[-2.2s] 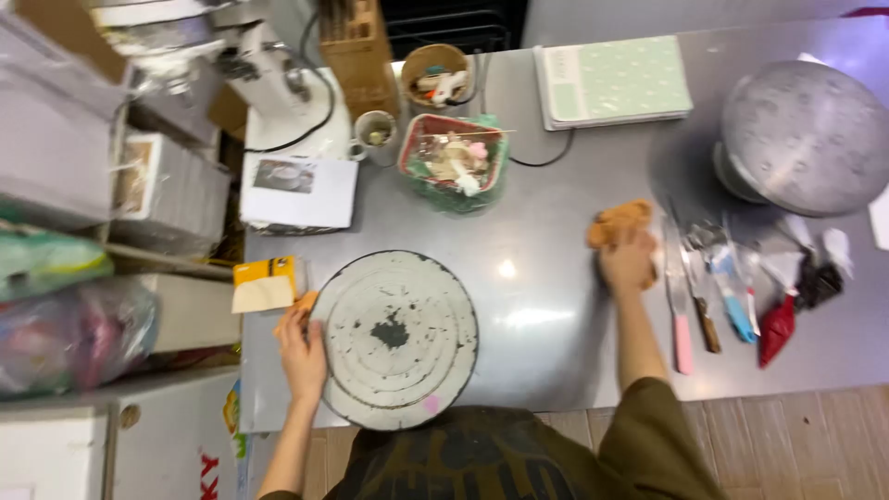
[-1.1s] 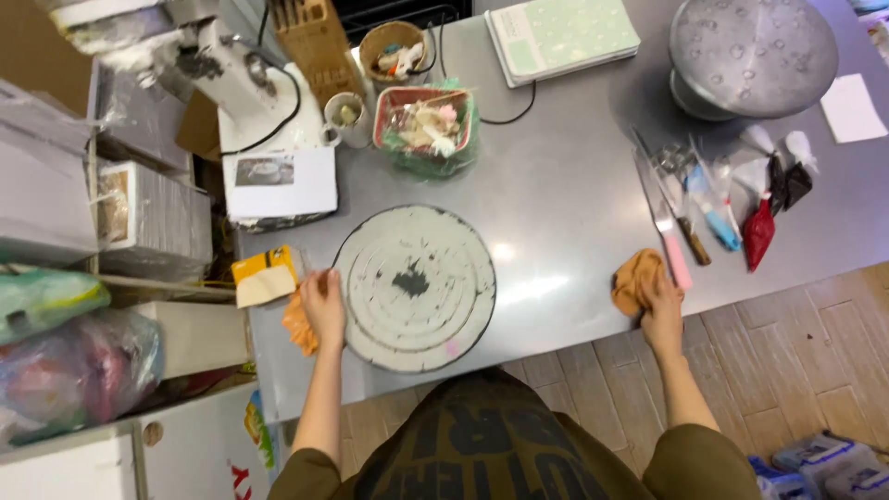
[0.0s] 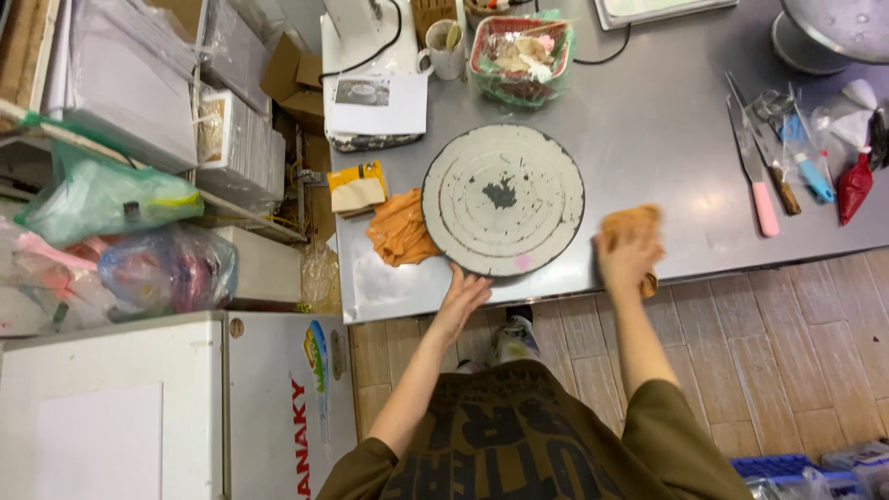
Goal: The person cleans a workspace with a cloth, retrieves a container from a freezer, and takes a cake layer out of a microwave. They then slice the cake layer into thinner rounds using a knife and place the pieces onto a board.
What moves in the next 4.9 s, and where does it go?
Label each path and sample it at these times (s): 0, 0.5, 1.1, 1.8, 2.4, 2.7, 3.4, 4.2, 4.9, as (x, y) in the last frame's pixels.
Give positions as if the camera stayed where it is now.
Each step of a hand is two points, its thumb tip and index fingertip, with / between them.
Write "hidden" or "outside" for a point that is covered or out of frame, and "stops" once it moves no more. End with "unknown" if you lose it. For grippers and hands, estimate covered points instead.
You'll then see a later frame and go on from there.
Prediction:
chipped white cake turntable: (503, 199) (533, 153) (538, 138) (538, 138) (538, 138) (538, 138) (508, 167) (499, 164) (507, 171)
brownish orange cloth: (632, 231) (691, 164) (539, 234) (387, 236) (571, 257) (666, 211) (696, 146) stops
bright orange cloth: (400, 229) (400, 229) (413, 204) (326, 327) (422, 206) (424, 199) (419, 206) stops
left hand: (474, 282)/(452, 260) (498, 226)/(477, 219) (427, 229)/(402, 203) (333, 348)/(309, 329) (425, 226)/(401, 200) (437, 216)/(406, 195) (457, 208)/(441, 196) (452, 169)/(432, 164) (457, 179)/(433, 170)
right hand: (600, 240)/(620, 224) (673, 188)/(683, 157) (545, 259)/(545, 239) (428, 256)/(418, 246) (588, 289)/(581, 262) (657, 242)/(659, 216) (592, 128)/(588, 118) (574, 107)/(551, 120) (567, 19)/(531, 31)

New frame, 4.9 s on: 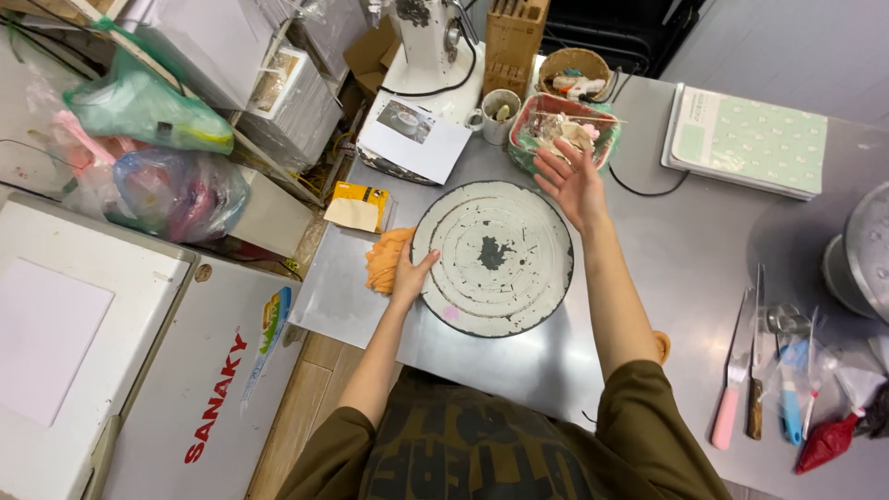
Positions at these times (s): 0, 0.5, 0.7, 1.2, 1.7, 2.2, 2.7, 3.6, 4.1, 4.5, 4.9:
brownish orange cloth: (661, 346) (641, 353) (639, 355) (656, 327) (551, 365) (349, 341) (355, 356) (615, 250) (629, 248) (583, 194) (575, 213)
bright orange cloth: (388, 260) (388, 260) (388, 260) (388, 260) (388, 260) (388, 260) (388, 260) (388, 260) (388, 260) (388, 260) (415, 244)
small yellow box: (358, 207) (358, 207) (358, 207) (358, 207) (358, 207) (358, 207) (358, 207) (409, 168) (429, 127) stops
left hand: (437, 252)/(421, 232) (522, 299)/(520, 269) (595, 376)/(611, 353) (577, 399)/(590, 378) (496, 394)/(505, 378) (373, 404)/(383, 386) (312, 334)/(310, 310) (394, 197)/(408, 141) (499, 215)/(494, 177) (456, 241)/(439, 210) (433, 272)/(435, 236)
right hand: (589, 151)/(556, 144) (631, 349)/(639, 332) (632, 351)/(636, 334) (631, 337)/(637, 320) (544, 380)/(543, 361) (357, 351)/(347, 341) (369, 372)/(362, 361) (625, 253)/(636, 233) (623, 273)/(642, 250) (594, 215)/(591, 194) (589, 219)/(591, 207)

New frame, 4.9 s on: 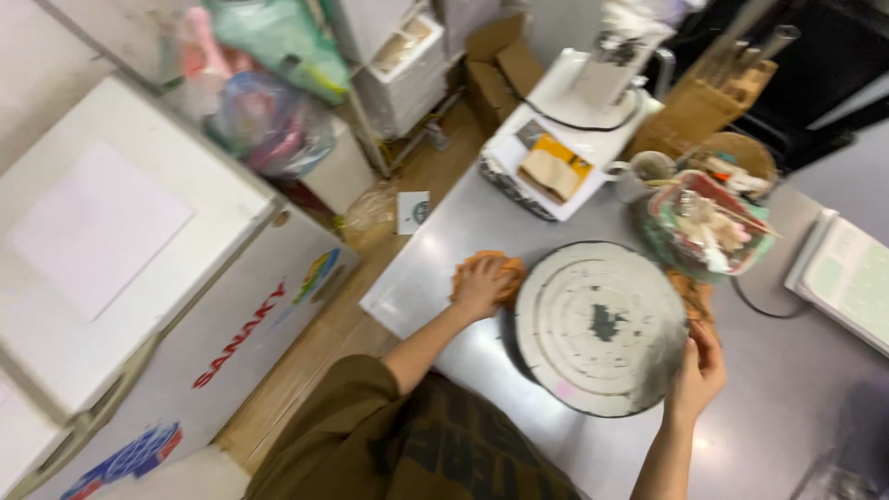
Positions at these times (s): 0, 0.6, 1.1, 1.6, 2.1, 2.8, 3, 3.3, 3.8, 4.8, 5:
bright orange cloth: (492, 276) (362, 324) (194, 349) (336, 315) (482, 259) (463, 265) (463, 265) hidden hidden hidden hidden
left hand: (493, 306)/(510, 273) (332, 323)/(351, 287) (219, 379)/(194, 317) (330, 327)/(337, 281) (466, 263)/(443, 226) (328, 300)/(291, 292) (275, 327)/(240, 329) (167, 386)/(139, 399) (15, 498)/(29, 499) outside outside
right hand: (687, 338)/(692, 326) (392, 347)/(392, 302) (250, 333)/(247, 303) (384, 293)/(362, 275) (492, 309)/(523, 284) (340, 319)/(332, 287) (284, 347)/(265, 326) (261, 379)/(244, 362) (119, 421)/(107, 408) (37, 322)/(30, 305) outside

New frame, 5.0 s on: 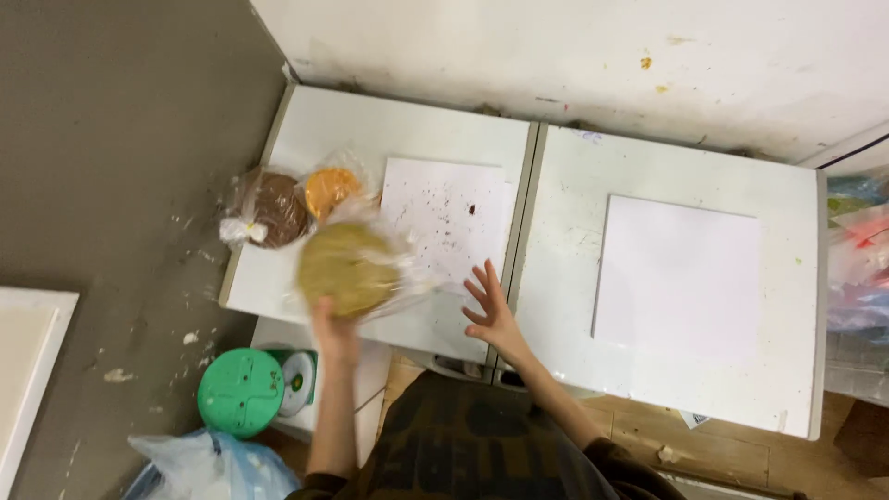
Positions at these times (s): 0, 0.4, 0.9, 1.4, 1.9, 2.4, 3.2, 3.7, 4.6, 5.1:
bagged green cake layer: (347, 268) (567, 174) stops
small bagged dark chocolate cake layer: (356, 269) (356, 269) (358, 280) (355, 289) (521, 258) (652, 205) stops
large bagged brown cake layer: (271, 208) (271, 208) (271, 208) (271, 208) (271, 208) (271, 208) (229, 273) (527, 275) (729, 197) (697, 198)
bagged yellow cake layer: (332, 192) (332, 192) (332, 192) (332, 192) (332, 192) (332, 192) (332, 192) (308, 224) (199, 272) (548, 254)
left hand: (331, 301)/(330, 278) (454, 274)/(438, 239) (359, 280)/(333, 278) (343, 290)/(335, 277) (423, 277)/(421, 254) (266, 283)/(258, 283) (251, 284)/(220, 266) (298, 217)/(277, 203) (188, 267)/(156, 290) (512, 257)/(479, 239)
right hand: (471, 326)/(493, 262) (601, 183)/(608, 177) (590, 197)/(634, 197) (566, 294)/(600, 270) (553, 266)/(548, 251) (662, 238)/(668, 236) (454, 300)/(444, 285) (547, 295)/(525, 280) (751, 221)/(760, 223) (598, 290)/(606, 242)

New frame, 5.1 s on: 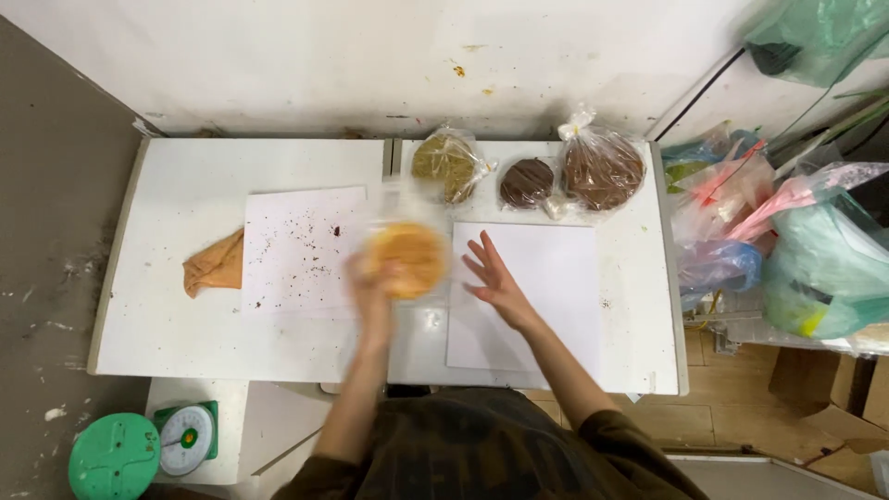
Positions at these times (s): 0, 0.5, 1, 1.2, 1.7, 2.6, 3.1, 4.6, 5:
bagged yellow cake layer: (404, 258) (659, 167) (607, 171) stops
crumb-covered white cake boards: (304, 250) (304, 250) (304, 250) (305, 254) (322, 250) (477, 307) (477, 317) stops
clean white cake board: (524, 296) (524, 296) (524, 296) (524, 296) (532, 315) (616, 291) (635, 300) (631, 287) (631, 287)
small tan orange cloth: (215, 264) (215, 264) (215, 264) (215, 264) (215, 264) (215, 264) (215, 264) (158, 464) outside
left hand: (385, 263)/(358, 248) (385, 288)/(383, 273) (265, 302)/(244, 297) (267, 298)/(254, 291) (291, 278)/(280, 264) (424, 321)/(416, 303) (327, 265)/(316, 253) (211, 444)/(207, 422) (215, 452)/(220, 411)
right hand: (479, 285)/(490, 236) (673, 183)/(676, 172) (528, 242)/(530, 238) (421, 315)/(419, 295) (476, 321)/(496, 293) (552, 298)/(563, 276) (556, 307)/(567, 288) (401, 448)/(397, 436) (304, 437)/(293, 414)

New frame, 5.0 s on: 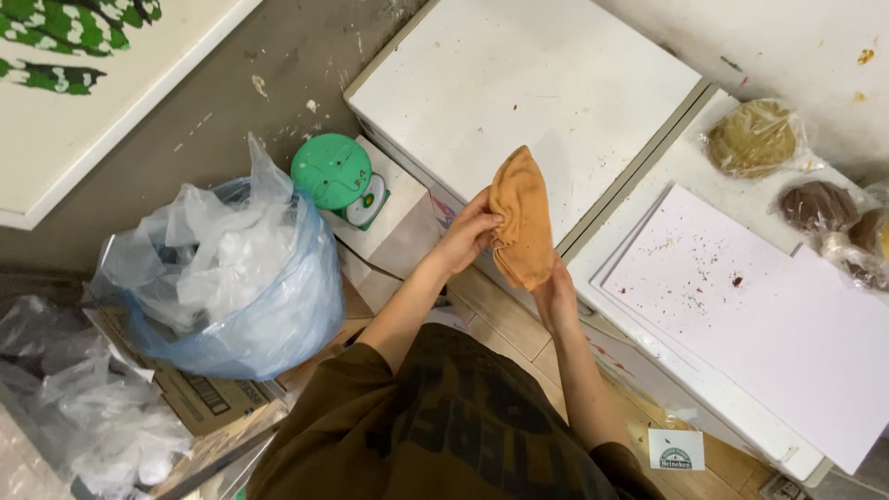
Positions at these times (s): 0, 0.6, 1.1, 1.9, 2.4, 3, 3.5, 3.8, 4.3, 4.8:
small tan orange cloth: (521, 219) (365, 48) (435, 128) (408, 35) (493, 49) (589, 249) outside outside outside (644, 196)
left hand: (498, 221)/(509, 195) (406, 98)/(389, 75) (464, 175)/(472, 158) (418, 89)/(419, 51) (485, 107)/(498, 78) (585, 280)/(616, 290) (485, 60)/(488, 26) (519, 9)/outside (634, 18)/outside (611, 253)/(646, 251)
right hand: (556, 261)/(538, 240) (529, 247)/(531, 236) (510, 266)/(509, 258) (593, 274)/(588, 266) (546, 277)/(541, 271) (563, 305)/(563, 299) (566, 243)/(564, 239) (562, 269)/(563, 264) (535, 279)/(533, 273) (533, 289)/(536, 282)

